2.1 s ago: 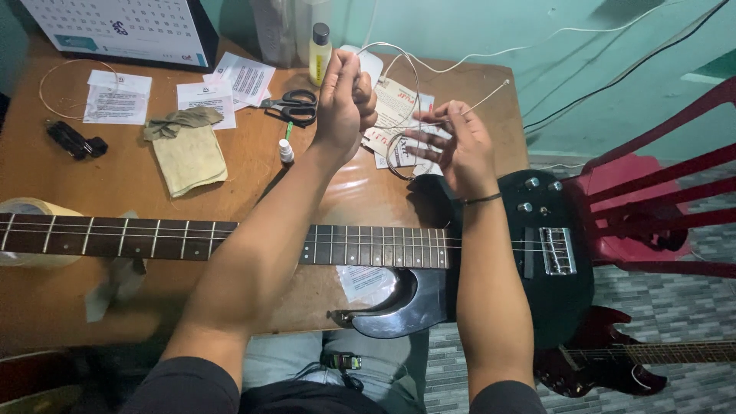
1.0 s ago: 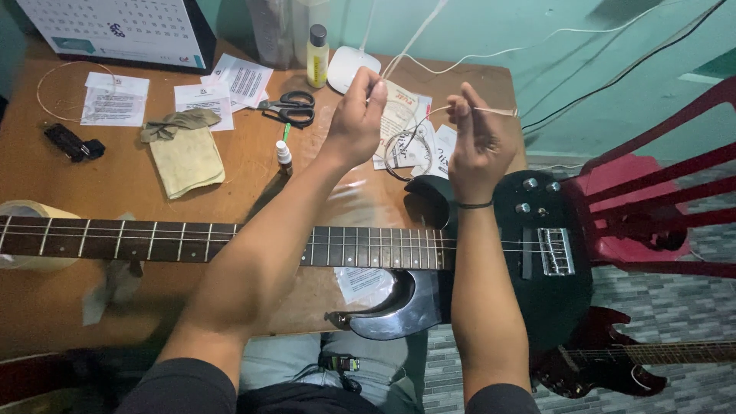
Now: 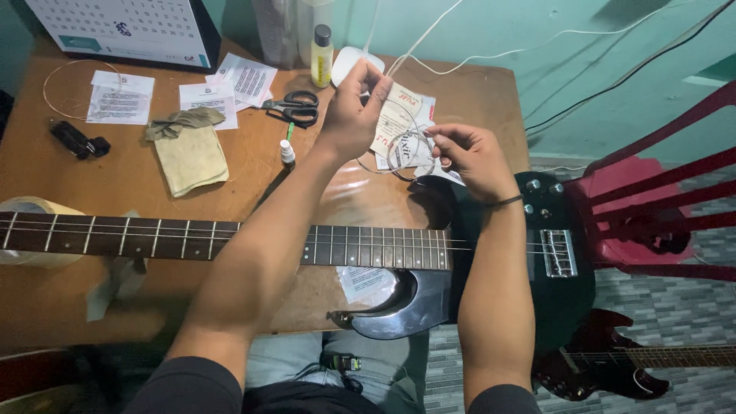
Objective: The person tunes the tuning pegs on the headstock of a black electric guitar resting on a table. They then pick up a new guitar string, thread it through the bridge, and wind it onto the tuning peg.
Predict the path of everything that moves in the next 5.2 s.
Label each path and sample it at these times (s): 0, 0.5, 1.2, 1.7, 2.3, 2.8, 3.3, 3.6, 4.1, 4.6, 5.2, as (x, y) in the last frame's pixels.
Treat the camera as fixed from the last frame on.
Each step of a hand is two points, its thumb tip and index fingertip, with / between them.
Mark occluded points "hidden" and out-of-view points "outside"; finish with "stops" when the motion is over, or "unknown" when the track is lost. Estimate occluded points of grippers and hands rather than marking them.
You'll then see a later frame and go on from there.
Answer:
long silver bass guitar string: (409, 116) (412, 134) (414, 97) (420, 105) (411, 89) (421, 130) (423, 70) (444, 63) (444, 64) (494, 80) outside
left hand: (387, 77)/(380, 94) (405, 108)/(397, 115) (366, 67)/(364, 84) (389, 79)/(382, 93) (373, 70)/(389, 87) (393, 90)/(387, 111) (373, 77)/(372, 95) (383, 79)/(387, 99) (395, 85)/(402, 103) (443, 84)/(463, 107) (701, 315)/(711, 331)
right hand: (435, 140)/(425, 133) (398, 148)/(402, 127) (518, 98)/(508, 78) (407, 131)/(414, 146) (541, 106)/(537, 87) (406, 135)/(421, 142) (574, 107)/(551, 115) (496, 103)/(472, 90) (479, 96)/(450, 104) (551, 99)/(571, 76) outside/(735, 408)

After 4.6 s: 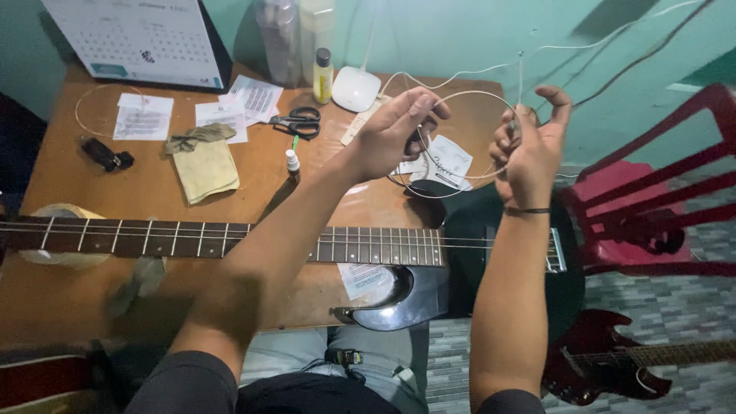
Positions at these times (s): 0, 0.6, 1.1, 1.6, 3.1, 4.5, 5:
long silver bass guitar string: (471, 92) (672, 395) (617, 384) (656, 332) (632, 290) (600, 266) (588, 261)
left hand: (427, 96)/(445, 115) (666, 294)/(679, 309) (644, 307)/(634, 337) (633, 329)/(601, 348) (607, 286)/(602, 290) (547, 246)/(557, 244) (554, 255)/(559, 249)
right hand: (523, 107)/(538, 86) outside/(710, 384) (685, 386)/(662, 385) (727, 325)/(699, 299) (618, 280)/(615, 278) (587, 264)/(595, 267) (578, 261)/(585, 259)

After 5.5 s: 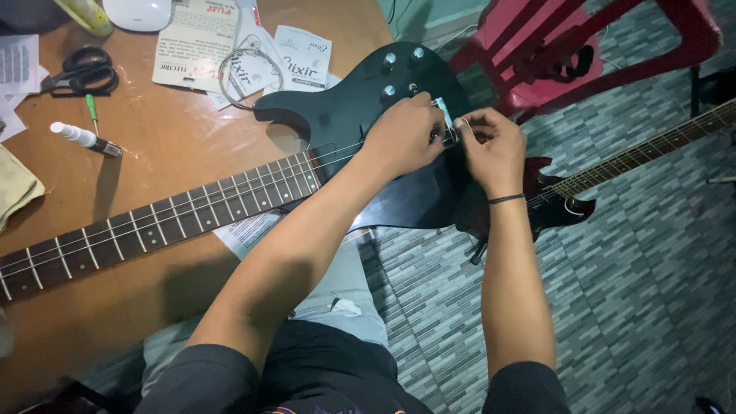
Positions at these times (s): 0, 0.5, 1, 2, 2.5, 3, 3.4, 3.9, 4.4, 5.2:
long silver bass guitar string: (466, 123) (466, 124) (461, 130) (465, 134) (463, 135) (282, 139) (235, 154) (306, 228) (125, 299) (64, 278)
left hand: (436, 136)/(434, 130) (438, 133)/(436, 131) (440, 131)/(437, 131) (449, 126)/(448, 129) (402, 79)/(408, 84) (133, 119)/(143, 113) (82, 191)/(49, 166) (259, 228)/(255, 203) (231, 241)/(217, 230) outside
right hand: (462, 126)/(461, 121) (465, 122)/(462, 125) (463, 126)/(457, 127) (468, 137)/(466, 131) (469, 132)/(471, 127) (443, 136)/(431, 119) (337, 169)/(321, 165) (137, 297)/(114, 292) (98, 341)/(75, 340) (183, 256)/(184, 248)

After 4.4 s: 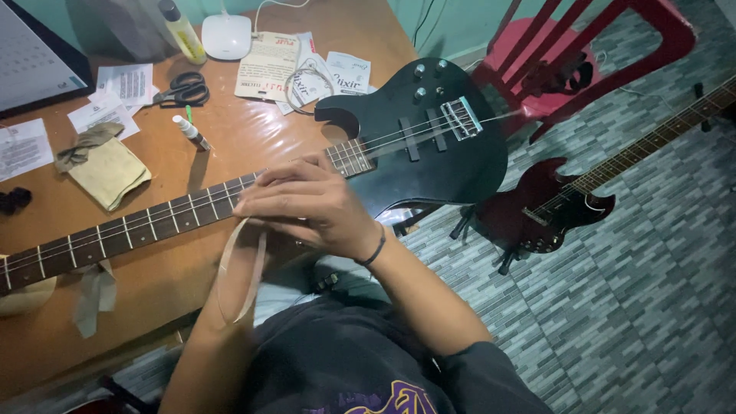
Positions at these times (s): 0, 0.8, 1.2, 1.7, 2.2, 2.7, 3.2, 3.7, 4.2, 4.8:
long silver bass guitar string: (247, 219) (195, 214) (135, 208) (193, 221) (186, 216) (170, 222) (172, 223) (172, 219) (176, 216) (181, 214)
left hand: (311, 196)/(298, 190) (83, 205)/(130, 205) outside outside outside outside outside outside outside outside
right hand: (251, 219)/(239, 213) (279, 201)/(278, 196) (136, 217)/(154, 220) (25, 262)/(51, 258) outside outside outside outside outside outside

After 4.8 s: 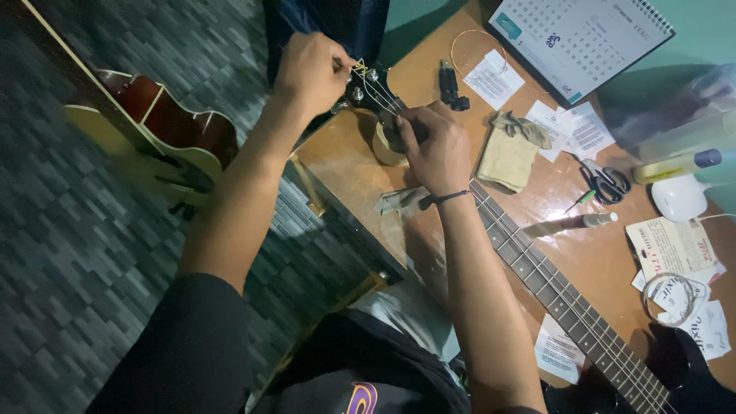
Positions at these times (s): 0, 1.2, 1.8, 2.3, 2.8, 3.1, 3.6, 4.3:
long silver bass guitar string: (529, 263) (532, 265) (540, 276) (548, 288) (515, 255) (534, 275) (536, 280) (548, 293)
left hand: (350, 67)/(351, 63) (349, 54)/(350, 59) (379, 99)/(385, 88) (380, 125)/(381, 102) (378, 135)/(382, 106) (378, 137)/(384, 105) (452, 206)/(472, 192) (527, 293)/(550, 263)
right hand: (402, 121)/(400, 119) (401, 123)/(401, 121) (399, 126)/(402, 123) (414, 152)/(415, 144) (526, 270)/(534, 269) (548, 305)/(558, 308) (562, 311)/(571, 318) (561, 332)/(576, 319)

